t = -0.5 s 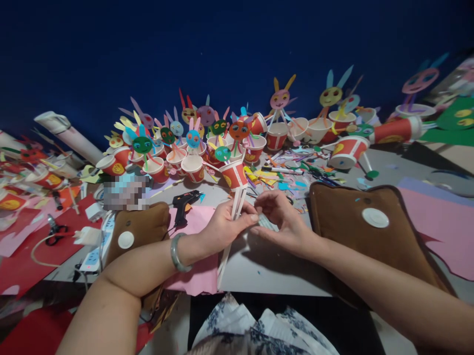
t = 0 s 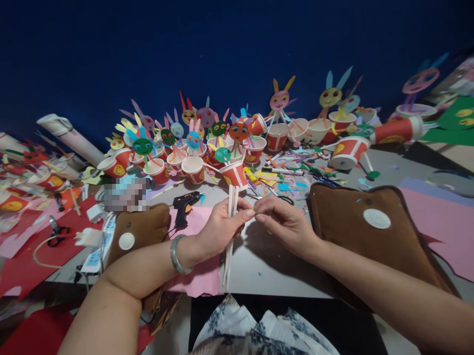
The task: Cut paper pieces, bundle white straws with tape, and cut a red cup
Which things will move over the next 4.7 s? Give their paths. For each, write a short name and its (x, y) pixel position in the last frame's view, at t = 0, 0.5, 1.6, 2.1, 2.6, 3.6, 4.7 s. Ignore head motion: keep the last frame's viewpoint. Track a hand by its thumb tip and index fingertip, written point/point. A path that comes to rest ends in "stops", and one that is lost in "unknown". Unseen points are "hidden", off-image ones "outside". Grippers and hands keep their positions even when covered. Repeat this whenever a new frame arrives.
bundle of white straws: (230, 240) (232, 244) (231, 249) (232, 249) (232, 251) (230, 247) (251, 219)
clear tape roll: (275, 219) (286, 215) hidden hidden hidden hidden hidden
left hand: (258, 208)/(249, 213) (248, 204)/(249, 208) (253, 209)/(254, 213) (253, 209)/(255, 225) (258, 210)/(257, 225) (256, 205)/(257, 217) (262, 217)/(261, 232)
right hand: (257, 216)/(258, 217) (275, 202)/(274, 208) (263, 229)/(266, 234) (265, 233)/(267, 237) (269, 236)/(271, 242) (270, 231)/(275, 236) (259, 210)/(268, 220)

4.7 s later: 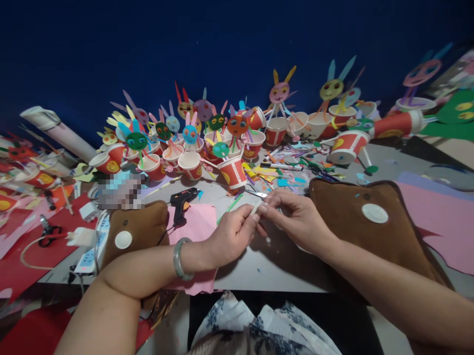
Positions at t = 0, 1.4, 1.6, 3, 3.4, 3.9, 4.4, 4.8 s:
bundle of white straws: (250, 216) (251, 213) (252, 214) (242, 226) (234, 240) (236, 250) (240, 252) (242, 253)
clear tape roll: hidden hidden hidden hidden (276, 212) (260, 205) (256, 210) (253, 216)
left hand: (262, 213)/(261, 229) (259, 212)/(258, 224) (260, 212)/(258, 223) (258, 206)/(256, 222) (259, 203)/(261, 216) (268, 212)/(272, 230) (275, 224)/(279, 242) (276, 229)/(281, 248)

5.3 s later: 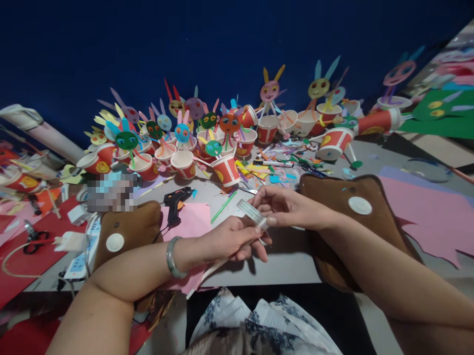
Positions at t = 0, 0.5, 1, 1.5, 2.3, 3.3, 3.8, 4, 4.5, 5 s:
bundle of white straws: (226, 258) (228, 263) (231, 262) (232, 253) (230, 241) (240, 255) (237, 254) (235, 254) (228, 254) (224, 242)
clear tape roll: (250, 211) (247, 218) (243, 215) (245, 205) (247, 200) (244, 217) (245, 208) (246, 207) (254, 219) (262, 209)
left hand: (270, 227)/(271, 247) (271, 238)/(270, 257) (272, 231)/(272, 245) (260, 212)/(262, 226) (254, 206)/(254, 213) (276, 235)/(271, 254) (269, 231)/(267, 248) (266, 229)/(266, 237) (261, 211)/(261, 222) (247, 200)/(244, 208)
right hand: (265, 221)/(256, 209) (248, 219)/(252, 220) (251, 200)/(246, 216) (254, 210)/(259, 211) (259, 206)/(264, 195) (248, 218)/(238, 205) (251, 215)/(248, 199) (253, 217)/(249, 201) (259, 235)/(248, 201) (264, 229)/(260, 197)

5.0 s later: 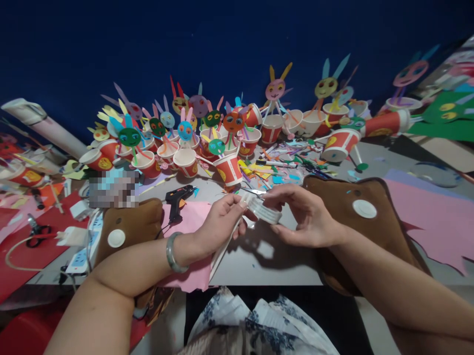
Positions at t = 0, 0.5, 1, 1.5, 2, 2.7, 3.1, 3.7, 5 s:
bundle of white straws: (226, 242) (226, 239) (225, 239) (225, 239) (236, 246) (240, 254) (240, 247) (255, 248) (269, 246)
clear tape roll: (265, 210) (262, 209) (262, 210) (261, 205) (262, 200) (256, 197) (251, 193) (258, 189) (260, 191)
left hand: (249, 201)/(247, 208) (244, 204)/(244, 207) (247, 196)/(244, 203) (247, 193)/(244, 198) (246, 198)/(241, 195) (247, 191)/(239, 198) (238, 188)/(233, 192) (246, 191)/(239, 193) (250, 193)/(248, 196)
right hand: (267, 230)/(264, 198) (262, 229)/(263, 196) (264, 227)/(265, 204) (266, 217)/(265, 200) (269, 208)/(266, 195) (265, 203)/(260, 191) (272, 197)/(273, 196) (271, 181)/(274, 194) (253, 207)/(252, 212)

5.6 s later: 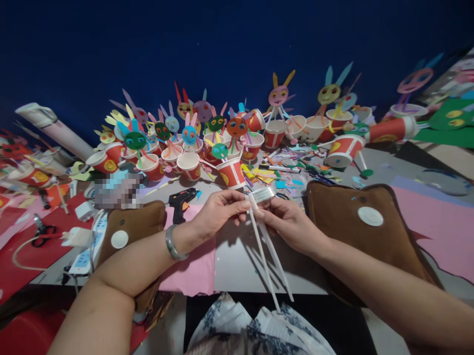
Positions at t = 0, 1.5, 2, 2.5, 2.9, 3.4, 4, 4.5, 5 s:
bundle of white straws: (267, 249) (259, 257) (256, 259) (257, 260) (264, 239) (269, 247) (268, 260) (264, 255) (265, 254)
clear tape roll: (263, 195) (262, 200) (259, 192) (256, 185) (241, 167) (242, 167) (249, 181) stops
black-handled scissors: (269, 206) (269, 206) (269, 206) (275, 200) (293, 175) (256, 217) (252, 214) (251, 212) (279, 186)
left hand: (258, 202)/(249, 205) (256, 205)/(248, 207) (245, 193)/(239, 194) (239, 187)/(235, 188) (227, 178)/(225, 177) (223, 177)/(223, 178) (239, 190)/(241, 183) (239, 188)/(237, 190) (238, 186)/(234, 185)
right hand: (254, 211)/(255, 216) (262, 201)/(260, 198) (276, 202)/(281, 199) (280, 203)/(286, 205) (283, 194)/(281, 192) (262, 227)/(263, 222) (255, 225)/(257, 223) (252, 224)/(261, 222) (285, 187)/(293, 187)

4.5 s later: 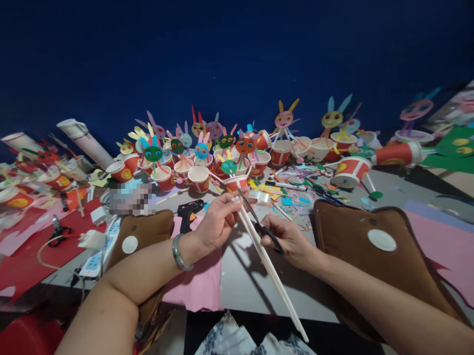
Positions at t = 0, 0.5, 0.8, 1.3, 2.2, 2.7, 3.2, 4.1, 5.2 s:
bundle of white straws: (270, 268) (271, 268) (267, 278) (266, 277) (290, 271) (284, 291) (238, 268) (240, 271) (233, 274)
clear tape roll: (257, 197) (256, 200) (251, 207) (253, 215) (252, 229) (256, 218) (260, 210) (262, 214) (265, 214)
black-handled scissors: (258, 225) (285, 203) (280, 208) stops
left hand: (247, 203)/(245, 204) (246, 200)/(242, 199) (251, 206)/(245, 209) (253, 208)/(245, 209) (259, 213)/(252, 210) (260, 218)/(253, 217) (250, 211)/(248, 215) (253, 222)/(259, 219) (254, 233)/(264, 235)
right hand: (259, 238)/(267, 237) (291, 204)/(299, 205) (289, 208)/(287, 208) (260, 225)/(264, 204) (263, 230)/(253, 217) (259, 230)/(251, 228) (264, 220)/(263, 216) (261, 225)/(264, 221) (264, 223)/(271, 223)

